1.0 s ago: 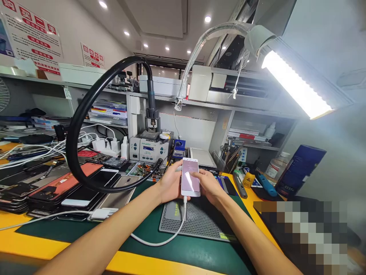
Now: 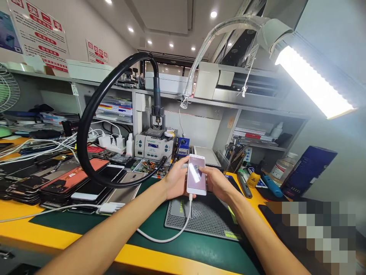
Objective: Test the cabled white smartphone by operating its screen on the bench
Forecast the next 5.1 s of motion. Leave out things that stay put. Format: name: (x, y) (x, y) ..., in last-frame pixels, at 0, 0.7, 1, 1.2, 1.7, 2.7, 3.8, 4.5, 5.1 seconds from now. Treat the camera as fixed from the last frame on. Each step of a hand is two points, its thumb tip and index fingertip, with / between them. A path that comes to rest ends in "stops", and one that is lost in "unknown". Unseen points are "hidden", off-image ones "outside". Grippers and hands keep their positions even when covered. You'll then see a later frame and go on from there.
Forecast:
left hand: (190, 157)/(204, 172) (192, 159)/(206, 173) (194, 160)/(207, 176) (193, 158)/(206, 175) (183, 153)/(202, 166) (192, 158)/(206, 173) (190, 157)/(205, 173) stops
right hand: (197, 168)/(194, 170) (190, 175)/(192, 172) (195, 166)/(195, 173) (199, 163)/(195, 170) (198, 174)/(196, 169) (197, 166)/(197, 171) (196, 170)/(195, 171) (194, 171)/(195, 172) (198, 169)/(197, 171)

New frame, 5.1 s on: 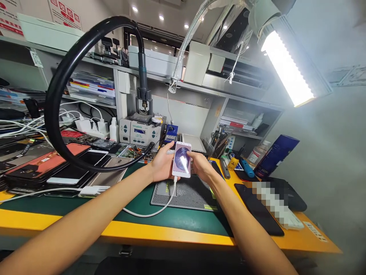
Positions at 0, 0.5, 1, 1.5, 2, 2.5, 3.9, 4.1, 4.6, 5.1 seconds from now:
left hand: (175, 142)/(188, 156) (177, 142)/(191, 157) (177, 142)/(191, 159) (174, 140)/(188, 155) (171, 138)/(185, 152) (175, 139)/(189, 154) (173, 138)/(186, 152) (172, 137)/(187, 152) (177, 140)/(193, 155) (181, 141)/(195, 160)

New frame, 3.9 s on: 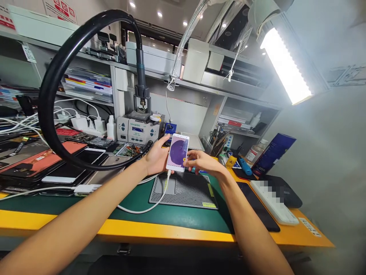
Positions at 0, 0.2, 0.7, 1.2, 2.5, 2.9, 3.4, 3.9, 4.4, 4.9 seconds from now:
white smartphone with charging cable: (178, 153) (178, 152) (182, 155) (185, 159) (179, 151) (179, 151) (179, 150) (182, 153) stops
left hand: (171, 136)/(185, 150) (171, 135)/(185, 150) (176, 138)/(191, 153) (179, 139)/(194, 158) (171, 133)/(186, 149) (170, 132)/(186, 148) (170, 131)/(187, 147) (175, 135)/(190, 152) (177, 136)/(193, 154) (175, 134)/(191, 152)
right hand: (183, 166)/(183, 161) (183, 170)/(183, 164) (187, 151)/(189, 150) (190, 143)/(191, 145) (169, 165)/(174, 163) (175, 166)/(179, 160) (181, 167)/(183, 160) (174, 162)/(177, 157) (179, 149)/(182, 148) (172, 159)/(176, 154)

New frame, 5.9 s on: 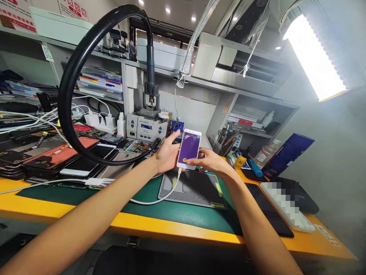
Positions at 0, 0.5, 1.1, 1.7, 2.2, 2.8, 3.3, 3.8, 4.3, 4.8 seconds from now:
right hand: (186, 162)/(191, 157) (191, 154)/(194, 150) (197, 146)/(201, 144) (193, 159)/(195, 155) (199, 144)/(201, 145) (195, 154)/(197, 151) (194, 156)/(196, 153) (199, 143)/(201, 144) (191, 164)/(192, 158) (185, 161)/(189, 154)

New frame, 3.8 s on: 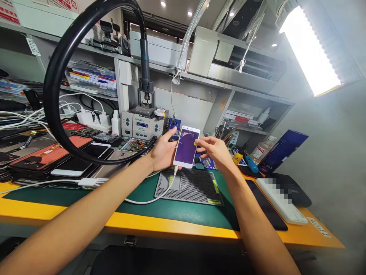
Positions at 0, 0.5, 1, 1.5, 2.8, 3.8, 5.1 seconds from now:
right hand: (195, 141)/(197, 141) (188, 161)/(189, 155) (181, 158)/(186, 152) (182, 148)/(187, 145) (183, 149)/(186, 147) (184, 148)/(187, 147) (192, 137)/(194, 146)

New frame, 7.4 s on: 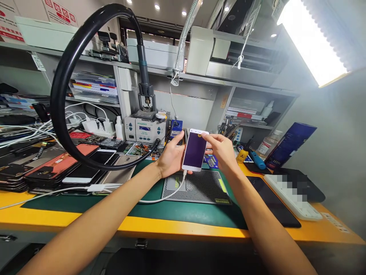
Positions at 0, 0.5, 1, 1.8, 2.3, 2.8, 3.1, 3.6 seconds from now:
left hand: (184, 131)/(206, 146) (185, 132)/(207, 148) (190, 135)/(209, 152) (187, 133)/(207, 149) (186, 133)/(206, 149) (191, 135)/(211, 153) (191, 135)/(211, 152) (185, 131)/(209, 147)
right hand: (203, 133)/(204, 137) (201, 134)/(201, 139) (196, 136)/(197, 140) (189, 145)/(192, 144) (188, 148)/(191, 143) (197, 137)/(200, 141) (198, 135)/(202, 142) (203, 132)/(204, 137)

